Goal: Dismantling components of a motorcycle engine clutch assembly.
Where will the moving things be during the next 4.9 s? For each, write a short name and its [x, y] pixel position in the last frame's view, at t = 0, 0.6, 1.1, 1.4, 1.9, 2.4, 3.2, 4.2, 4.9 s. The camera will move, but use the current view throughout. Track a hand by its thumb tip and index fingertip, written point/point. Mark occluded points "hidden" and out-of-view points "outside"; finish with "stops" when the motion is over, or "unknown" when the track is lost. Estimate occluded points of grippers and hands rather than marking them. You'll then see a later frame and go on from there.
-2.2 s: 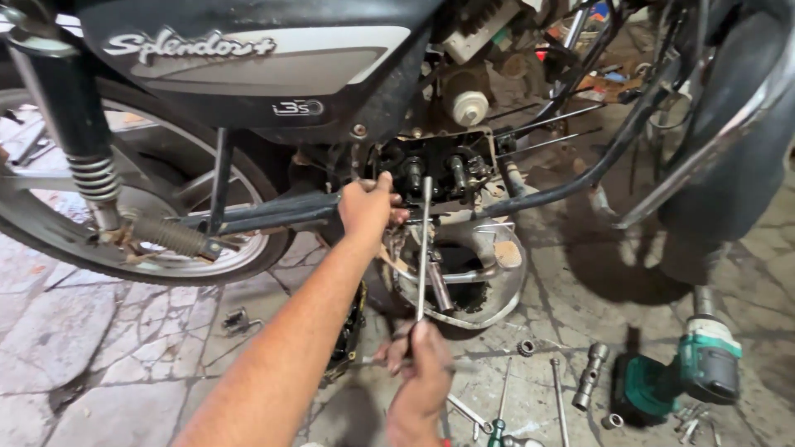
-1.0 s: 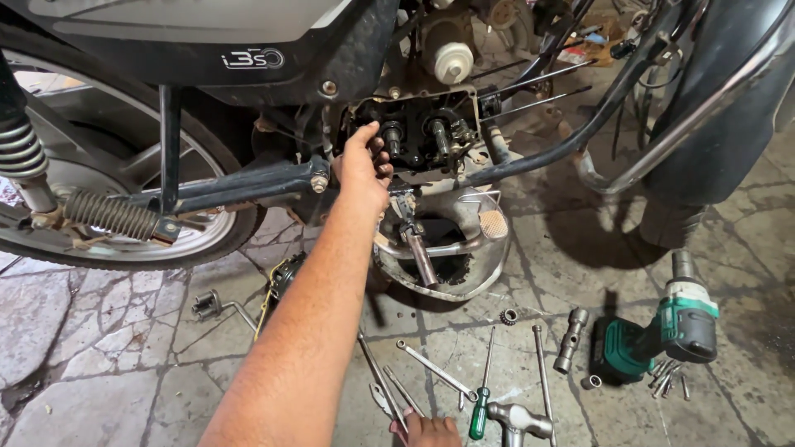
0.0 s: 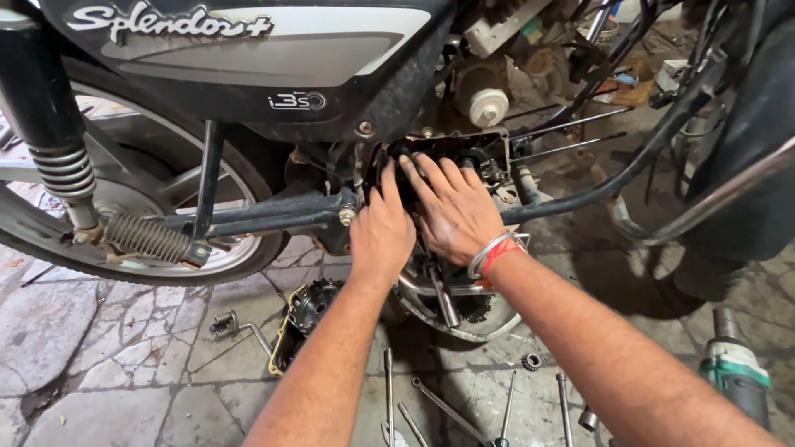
left hand: [402, 209]/[385, 160] [397, 220]/[393, 160] [396, 217]/[396, 163] [404, 199]/[397, 162] [417, 155]/[403, 168] [410, 152]/[408, 174] [411, 158]/[402, 172] [402, 149]/[399, 172] [402, 153]/[397, 179]
right hand: [416, 215]/[408, 156] [424, 214]/[414, 172] [416, 220]/[411, 173] [408, 225]/[407, 182] [410, 225]/[407, 185] [410, 225]/[409, 185] [412, 222]/[411, 180] stops

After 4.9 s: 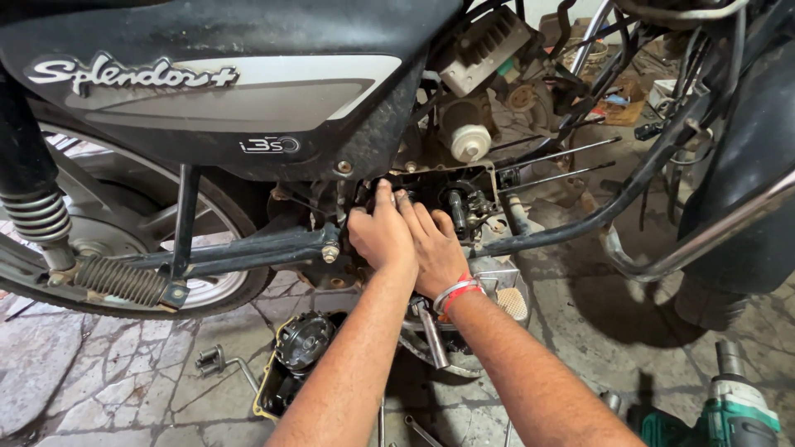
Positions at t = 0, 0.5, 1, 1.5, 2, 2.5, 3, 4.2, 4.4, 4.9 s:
left hand: [384, 181]/[382, 205] [385, 181]/[380, 209] [395, 177]/[385, 201] [394, 182]/[388, 205] [396, 177]/[397, 201] [392, 180]/[396, 200] [382, 182]/[396, 196] [391, 179]/[398, 206] [387, 180]/[399, 208] [371, 210]/[383, 211]
right hand: [397, 248]/[395, 203] [399, 247]/[397, 203] [403, 250]/[399, 208] [404, 248]/[401, 209] [402, 253]/[395, 216] [402, 252]/[396, 214] [402, 251]/[397, 213] [405, 250]/[403, 213] [405, 250]/[402, 211] [408, 248]/[400, 223]

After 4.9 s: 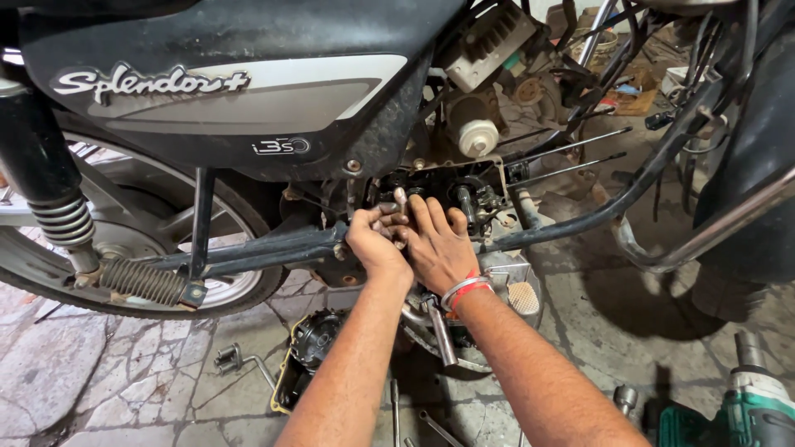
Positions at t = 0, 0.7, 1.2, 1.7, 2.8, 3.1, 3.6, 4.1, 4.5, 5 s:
left hand: [376, 210]/[388, 210] [392, 189]/[391, 212] [394, 191]/[396, 198] [396, 198]/[400, 196] [390, 197]/[389, 195] [393, 197]/[392, 194] [395, 204]/[392, 209] [400, 200]/[390, 207] [391, 203]/[388, 205] [391, 204]/[383, 210]
right hand: [414, 246]/[405, 222] [411, 240]/[413, 183] [416, 226]/[407, 185] [414, 221]/[409, 183] [411, 226]/[401, 182] [413, 229]/[404, 184] [412, 223]/[409, 187] [425, 212]/[421, 188] [396, 195]/[399, 182] [401, 195]/[409, 177]

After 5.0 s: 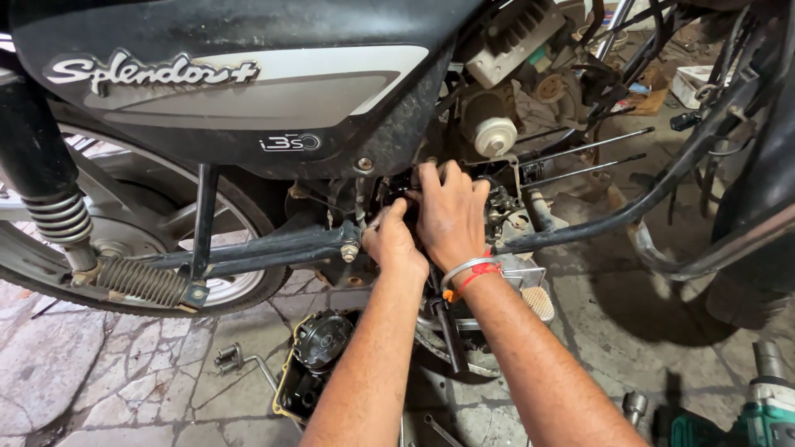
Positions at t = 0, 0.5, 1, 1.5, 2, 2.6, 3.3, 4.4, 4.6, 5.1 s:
small round metal cam plate: hidden hidden [401, 188] [398, 193] [401, 188] [495, 188] [388, 350] hidden hidden hidden
left hand: [401, 201]/[393, 207] [404, 199]/[395, 203] [410, 193]/[398, 204] [400, 198]/[392, 196] [400, 198]/[392, 197] [398, 206]/[410, 229] [351, 327]/[348, 313] [285, 290]/[287, 304] [285, 284]/[284, 299] [416, 235]/[397, 221]
right hand: [414, 191]/[423, 173] [418, 195]/[424, 183] [425, 176]/[434, 179] [413, 197]/[403, 178] [416, 193]/[421, 184] [514, 190]/[513, 195] [395, 329]/[373, 322] [331, 378]/[326, 368] [334, 373]/[332, 363] [439, 310]/[424, 312]

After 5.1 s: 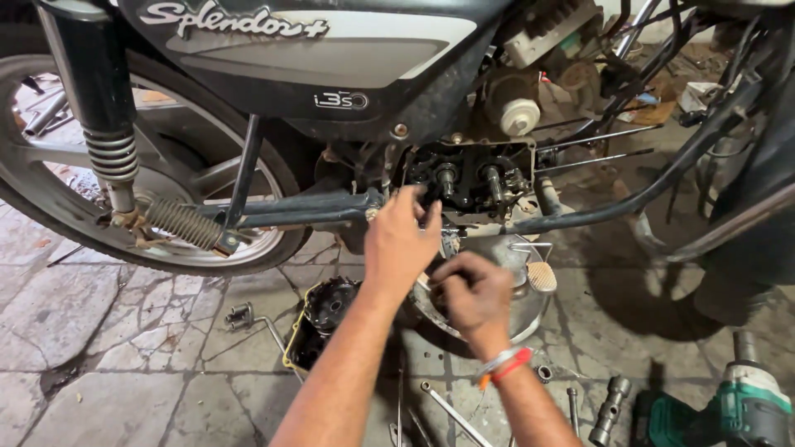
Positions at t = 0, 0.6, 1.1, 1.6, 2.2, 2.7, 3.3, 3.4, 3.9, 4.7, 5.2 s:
left hand: [436, 205]/[419, 192] [417, 223]/[413, 159] [418, 221]/[418, 163] [422, 219]/[419, 163] [422, 219]/[419, 161] [423, 221]/[420, 161] [422, 223]/[419, 162] [422, 225]/[418, 165] [421, 221]/[418, 160] [419, 219]/[414, 170] [416, 233]/[417, 230]
right hand: [453, 277]/[438, 278] [450, 185]/[457, 179] [448, 171]/[471, 161] [453, 162]/[473, 166] [454, 161]/[473, 158] [451, 167]/[457, 165] [462, 172]/[458, 160] [460, 170]/[456, 157] [455, 176]/[450, 158] [433, 154]/[440, 151] [431, 150]/[447, 158]

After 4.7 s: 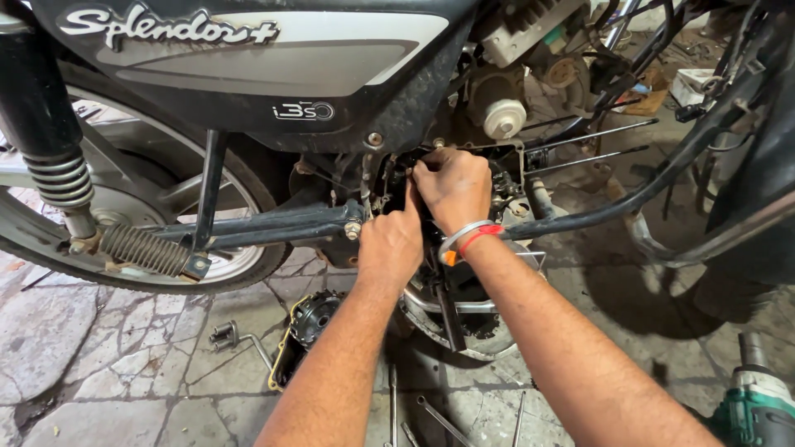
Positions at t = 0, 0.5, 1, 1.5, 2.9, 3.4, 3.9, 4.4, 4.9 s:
small steel dowel pins: hidden hidden hidden hidden [403, 377] [399, 396] [421, 376] [442, 361] hidden
left hand: [405, 228]/[400, 177] [403, 242]/[404, 239] [403, 237]/[404, 239] [403, 229]/[401, 185] [404, 237]/[398, 170] [405, 243]/[399, 173] stops
right hand: [416, 162]/[425, 158] [414, 156]/[432, 165] [412, 159]/[431, 165] [413, 162]/[431, 165] [389, 369]/[396, 366] [405, 385]/[413, 400] [431, 371]/[436, 382] [458, 362]/[451, 350] [428, 328]/[422, 342]

